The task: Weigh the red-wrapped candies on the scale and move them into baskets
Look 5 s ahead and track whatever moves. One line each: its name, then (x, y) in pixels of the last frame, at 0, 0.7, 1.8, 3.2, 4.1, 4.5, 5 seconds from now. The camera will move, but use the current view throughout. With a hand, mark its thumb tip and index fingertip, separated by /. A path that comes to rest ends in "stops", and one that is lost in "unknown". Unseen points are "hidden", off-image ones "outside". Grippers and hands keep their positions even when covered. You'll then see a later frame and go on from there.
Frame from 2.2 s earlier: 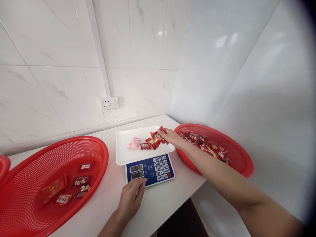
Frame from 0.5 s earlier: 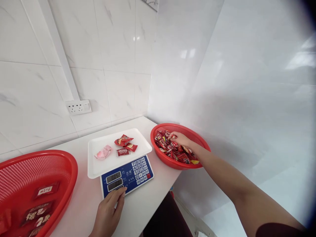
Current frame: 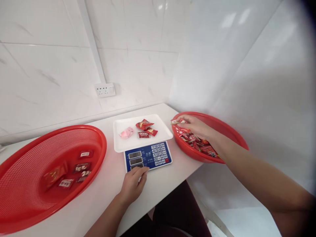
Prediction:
small gold and maroon candy: (175, 122) (133, 132) stops
small red candy with white label: hidden (154, 128) (144, 171) (181, 144) (195, 141) (154, 181) (158, 183)
red candy with white dots: hidden (156, 137) (150, 172) (181, 156) hidden hidden hidden
left hand: (145, 173)/(150, 169) (145, 174)/(151, 171) (152, 175)/(149, 162) (157, 188)/(158, 169) (159, 189)/(160, 175) (159, 183)/(159, 184) (162, 179)/(156, 187)
right hand: (177, 125)/(177, 123) (148, 132)/(148, 127) (147, 172)/(142, 170) (182, 143)/(180, 140) (197, 138)/(194, 136) (160, 179)/(155, 179) (160, 174)/(164, 184)

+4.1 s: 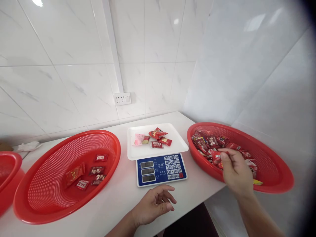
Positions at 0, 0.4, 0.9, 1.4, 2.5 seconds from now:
small red candy with white label: (216, 157) (167, 197) (172, 200) (176, 211) (174, 210)
left hand: (173, 207)/(174, 191) (173, 200)/(173, 201) (177, 196)/(169, 204) (176, 203)/(171, 211) (177, 204)/(173, 213)
right hand: (219, 154)/(215, 151) (174, 196)/(169, 194) (174, 189)/(178, 202) (175, 195)/(179, 206) (172, 196)/(178, 204)

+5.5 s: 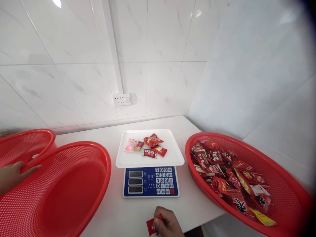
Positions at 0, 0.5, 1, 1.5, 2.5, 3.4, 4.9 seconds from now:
pink wrapped candy: (131, 145) (131, 145) (133, 145) (122, 152) (33, 208) stops
small red candy with white label: (153, 226) (153, 225) (152, 224) (151, 226) (159, 208) (159, 208) (158, 212)
right hand: (153, 217)/(157, 229) (152, 217)/(156, 229) (152, 218)/(155, 229) (151, 221)/(155, 232) (163, 203)/(159, 218) (163, 203)/(159, 215) (162, 206)/(160, 221)

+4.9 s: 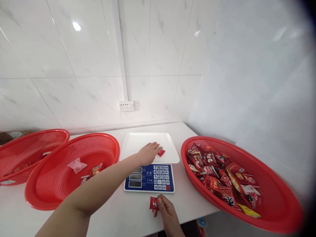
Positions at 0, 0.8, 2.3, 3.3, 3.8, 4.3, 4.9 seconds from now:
red perforated basket: (73, 170) (76, 169) (92, 142) stops
small red candy with white label: (154, 203) (154, 205) (170, 171) (153, 153) stops
red candy packet with white print: hidden hidden hidden hidden hidden (198, 153) (173, 136)
left hand: (153, 154)/(161, 149) (105, 183)/(107, 169) (134, 212)/(139, 198) (138, 177)/(141, 174) (134, 178)/(135, 175) (135, 180)/(137, 177) (134, 179)/(137, 177)
right hand: (157, 196)/(155, 210) (157, 196)/(154, 210) (174, 179)/(163, 190) (202, 171)/(199, 162) (201, 159)/(199, 158) (193, 155)/(197, 158) (175, 138)/(174, 138)

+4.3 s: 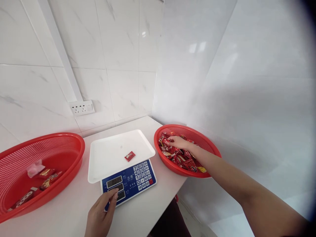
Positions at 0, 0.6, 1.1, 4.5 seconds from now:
red candy packet with white print: (168, 142) (146, 133) (129, 138) (129, 150)
left hand: (117, 196)/(118, 191) (116, 196)/(118, 191) (114, 196)/(118, 191) (103, 193)/(103, 187)
right hand: (165, 144)/(167, 146) (148, 134)/(147, 134) (131, 141)/(131, 141) unknown

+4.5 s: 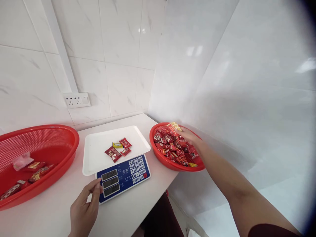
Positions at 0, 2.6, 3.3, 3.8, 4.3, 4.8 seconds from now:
long red and white candy packet: hidden (172, 142) (136, 142) (138, 145) (131, 143) (124, 142)
left hand: (98, 186)/(97, 180) (96, 186)/(82, 175) (97, 188)/(88, 175) (98, 190)/(89, 176) (95, 189)/(86, 177) (93, 188)/(84, 176)

